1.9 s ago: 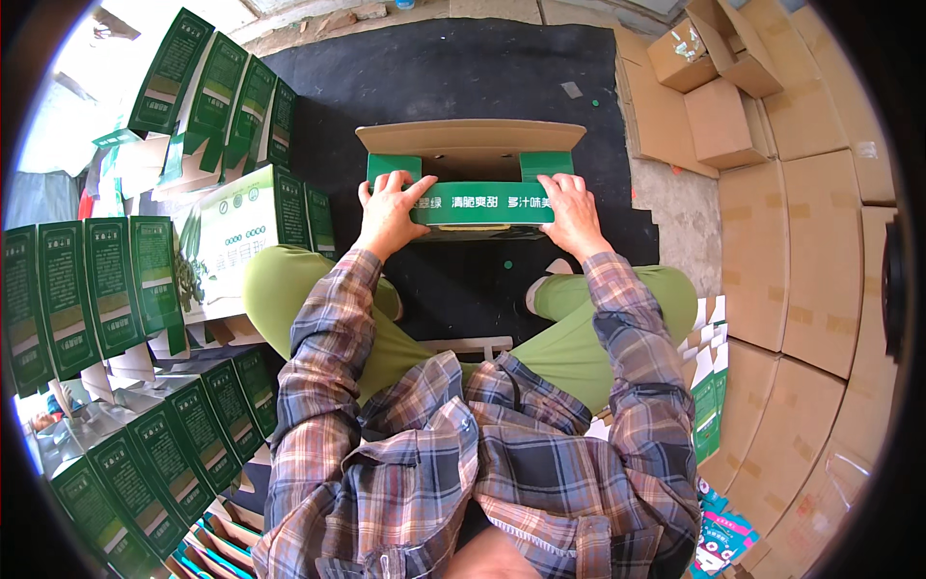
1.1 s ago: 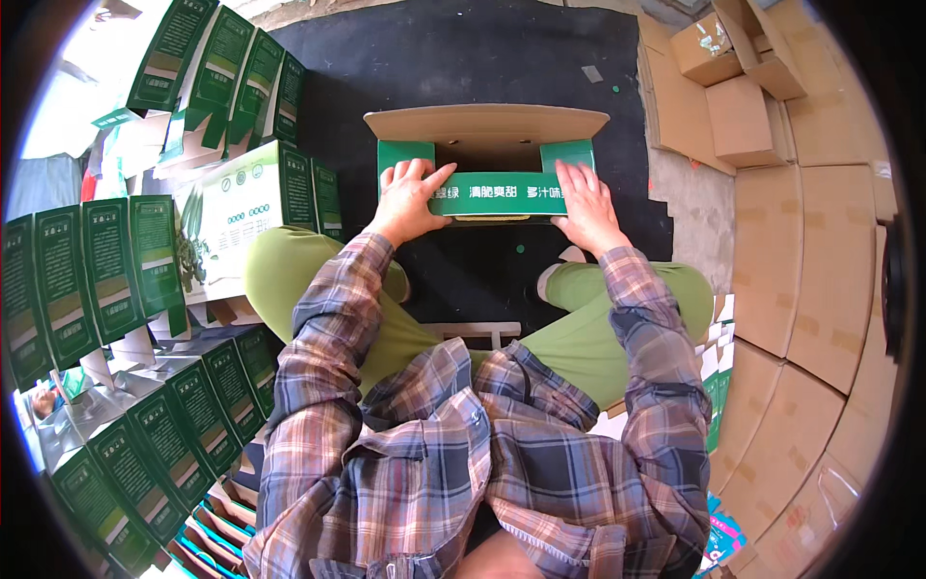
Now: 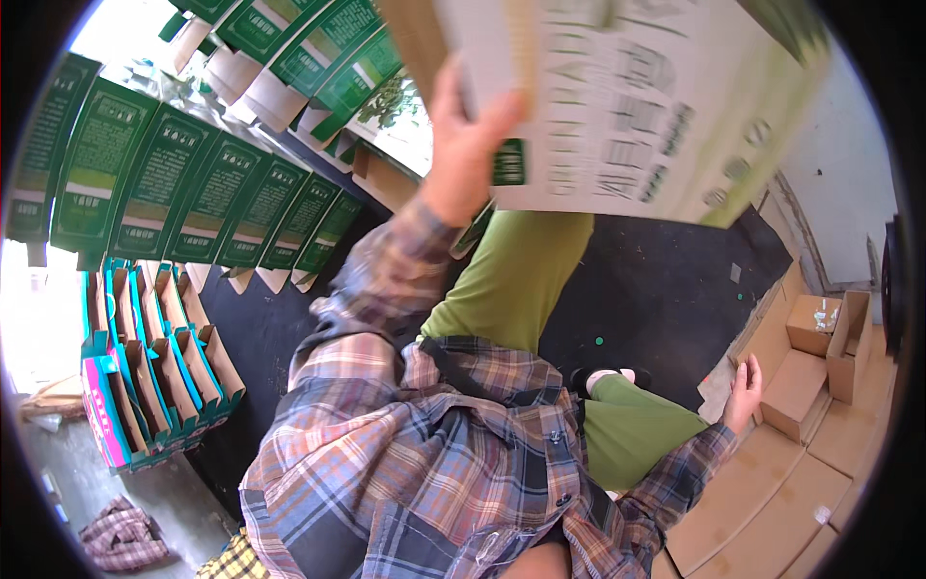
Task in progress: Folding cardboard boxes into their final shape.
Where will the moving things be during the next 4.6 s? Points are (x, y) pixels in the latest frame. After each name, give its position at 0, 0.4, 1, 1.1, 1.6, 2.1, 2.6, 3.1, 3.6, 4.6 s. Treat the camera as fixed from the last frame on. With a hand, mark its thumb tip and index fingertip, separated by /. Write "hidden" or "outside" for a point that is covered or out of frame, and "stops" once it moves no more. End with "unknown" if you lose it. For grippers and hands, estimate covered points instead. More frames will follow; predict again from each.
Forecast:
green and white radish gift box: (622, 109) (330, 212) (381, 292) (381, 290) (376, 276) (356, 264) (354, 253) (372, 243) stops
green and white radish gift box: hidden hidden hidden hidden hidden hidden (570, 515) (555, 536) (550, 539) (718, 464)
left hand: (515, 100)/(494, 60) (297, 289)/(296, 269) (350, 323)/(366, 318) (350, 320)/(366, 316) (351, 309)/(366, 306) (338, 290)/(348, 296) (331, 265)/(336, 270) (362, 138)/(360, 124) (600, 192)/(616, 186) (614, 215)/(625, 203)
right hand: (745, 361)/(752, 351) (740, 350)/(745, 340) (751, 369)/(756, 361) (757, 380)/(762, 373) (769, 409)/(776, 400) (746, 462)/(754, 456) (634, 500)/(636, 498) (526, 512)/(521, 510) (516, 523)/(516, 513) (671, 544)/(678, 525)

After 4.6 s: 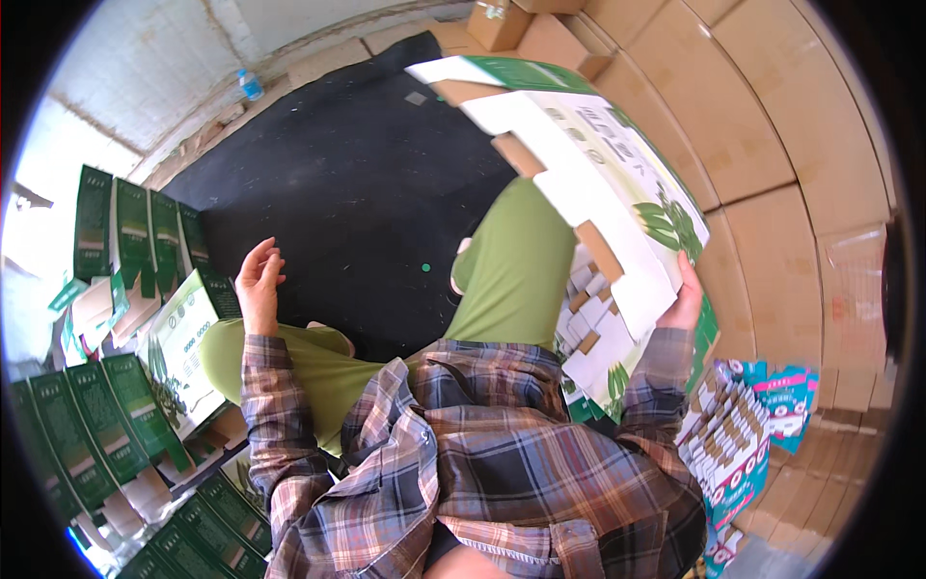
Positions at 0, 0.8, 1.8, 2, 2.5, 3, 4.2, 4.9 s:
green and white radish gift box: (593, 181) (351, 230) (324, 207) (330, 217) (334, 221) (334, 237) (338, 225) (342, 225)
left hand: (276, 250)/(271, 233) (241, 272)/(235, 265) (206, 283)/(208, 273) (211, 281)/(203, 274) (261, 258)/(229, 209) (309, 282)/(288, 254) (308, 265)/(294, 233) (302, 268)/(277, 245)
right hand: (683, 252)/(662, 238) (480, 116)/(484, 127) (485, 146)/(473, 101) (477, 153)/(467, 115) (484, 168)/(475, 130) (467, 168)/(461, 140) (424, 211)/(406, 163) (439, 187)/(435, 154)

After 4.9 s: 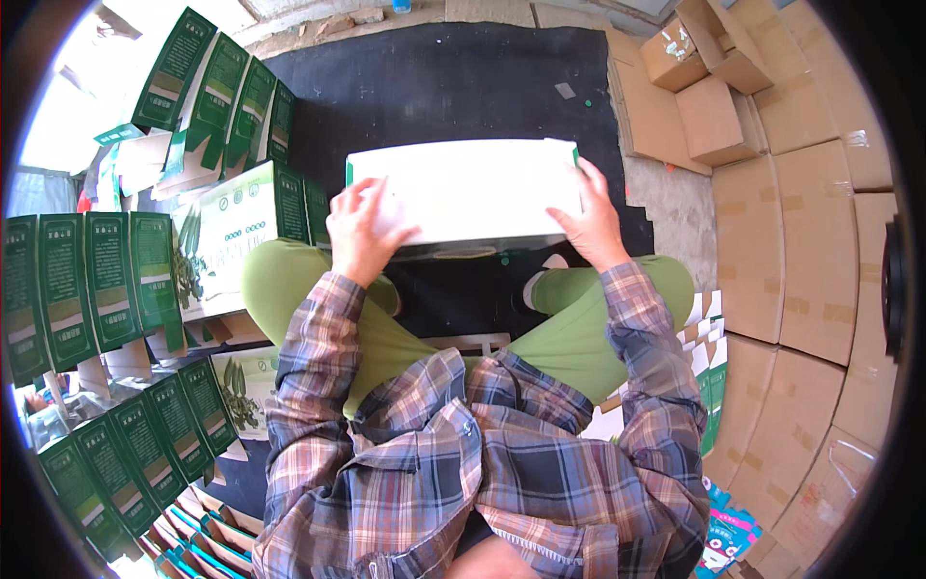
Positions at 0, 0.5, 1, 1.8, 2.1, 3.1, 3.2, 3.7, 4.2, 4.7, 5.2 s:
green and white radish gift box: (463, 194) (474, 219) (468, 160) (480, 189) (480, 192) (475, 189) (475, 189) (477, 188) (486, 180) (424, 58) (149, 452)
left hand: (397, 213)/(381, 179) (341, 171)/(365, 176) (344, 177)/(363, 183) (386, 204)/(370, 183) (396, 211)/(381, 177) (419, 209)/(412, 184) (430, 227)/(422, 185) (433, 238)/(430, 184) (456, 237)/(453, 185) (385, 161)/(328, 134) (211, 462)/(209, 427)
right hand: (557, 199)/(566, 166) (588, 178)/(575, 191) (582, 188)/(576, 179) (588, 194)/(584, 191) (578, 194)/(576, 181) (550, 232)/(549, 179) (550, 231)/(547, 180) (547, 232)/(542, 185) (557, 224)/(557, 168) (640, 161)/(642, 142) (621, 150)/(621, 135)

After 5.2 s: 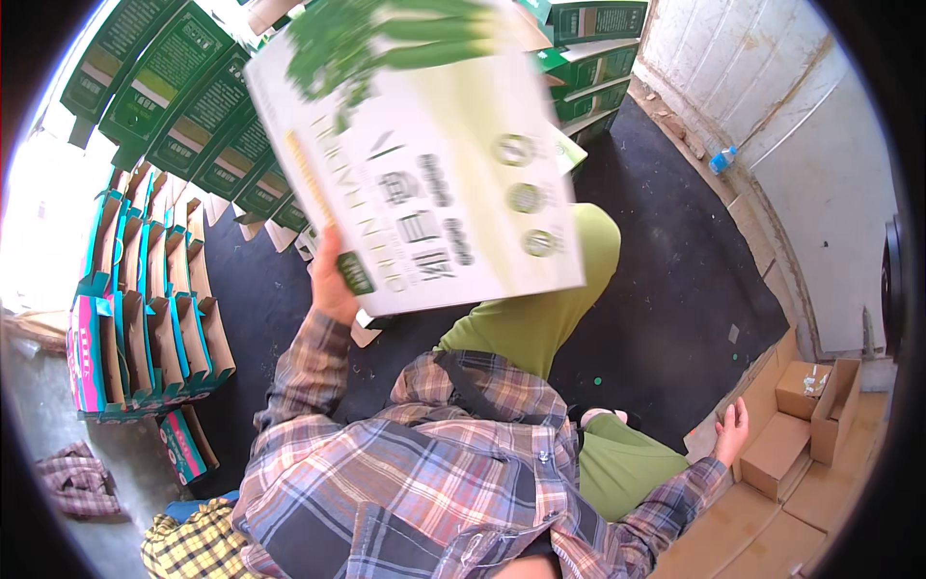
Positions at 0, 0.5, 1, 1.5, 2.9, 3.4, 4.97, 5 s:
green and white radish gift box: (420, 156) (357, 257) (363, 232) (432, 240) stops
green and white radish gift box: hidden hidden hidden (525, 536) outside (674, 554) (676, 337) (678, 335)
left hand: (334, 222)/(364, 206) (322, 295)/(343, 290) (314, 267)/(335, 263) (327, 229)/(315, 221) (620, 283)/(631, 282) (627, 285)/(637, 283) (631, 239)/(633, 231) (631, 232)/(633, 224)
right hand: (732, 407)/(739, 399) (743, 423)/(748, 416) (713, 490)/(718, 487) (611, 528)/(617, 527) (519, 565)/(523, 555) (636, 578)/(640, 568) (713, 398)/(745, 407) (713, 400)/(745, 405)

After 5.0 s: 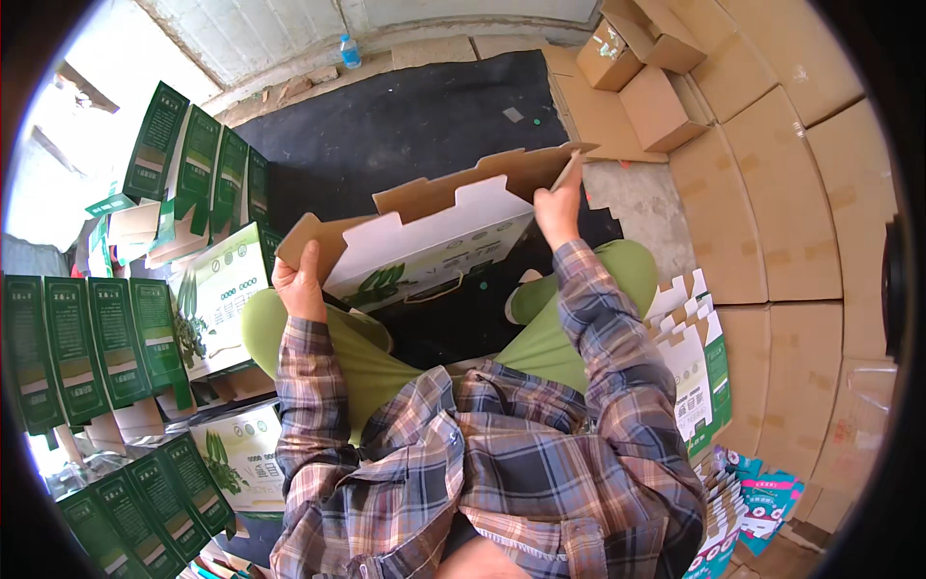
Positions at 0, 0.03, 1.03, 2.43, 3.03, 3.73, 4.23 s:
left hand: (314, 243)/(309, 234) (307, 241)/(302, 232) (340, 214)/(326, 169) (335, 272)/(309, 233) (384, 258)/(386, 230) (416, 282)/(407, 247) (313, 220)/(309, 214)
right hand: (545, 184)/(577, 147) (547, 185)/(574, 146) (566, 215)/(564, 175) (528, 226)/(519, 199) (505, 229)/(500, 197) (492, 265)/(485, 230) (556, 170)/(554, 175)

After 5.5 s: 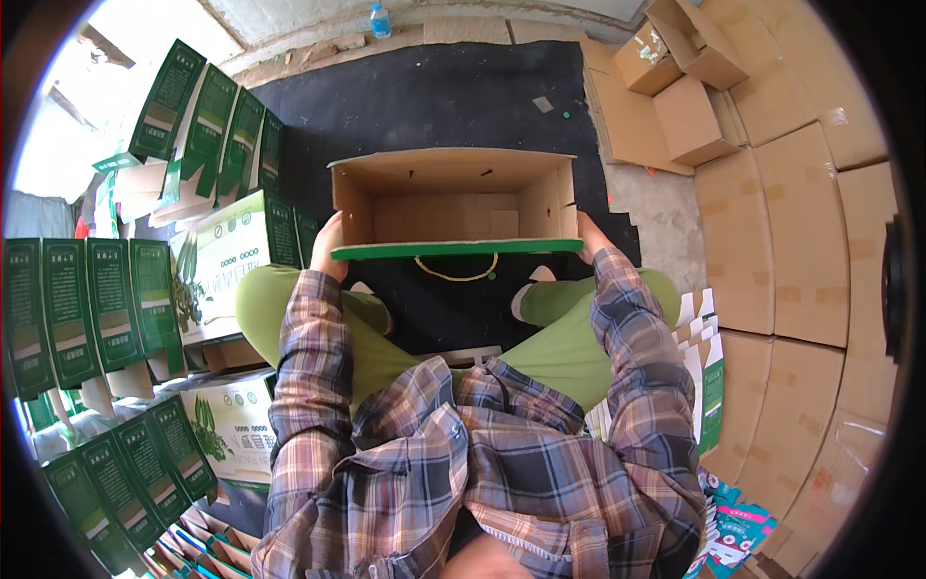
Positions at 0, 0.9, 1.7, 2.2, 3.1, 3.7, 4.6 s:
green and white radish gift box: (456, 206) (448, 215) (449, 219) (444, 213) (203, 146) (194, 269) (200, 270)
left hand: (347, 213)/(356, 204) (380, 235)/(365, 203) (409, 262)/(406, 217) (427, 264)/(425, 210) (181, 196)/(194, 178) (198, 306)/(204, 290) (191, 310)/(201, 299)
right hand: (558, 207)/(545, 208) (540, 184)/(533, 186) (522, 246)/(509, 202) (525, 247)/(511, 194) (612, 177)/(613, 157) (606, 187)/(606, 168) (612, 188)/(612, 171)

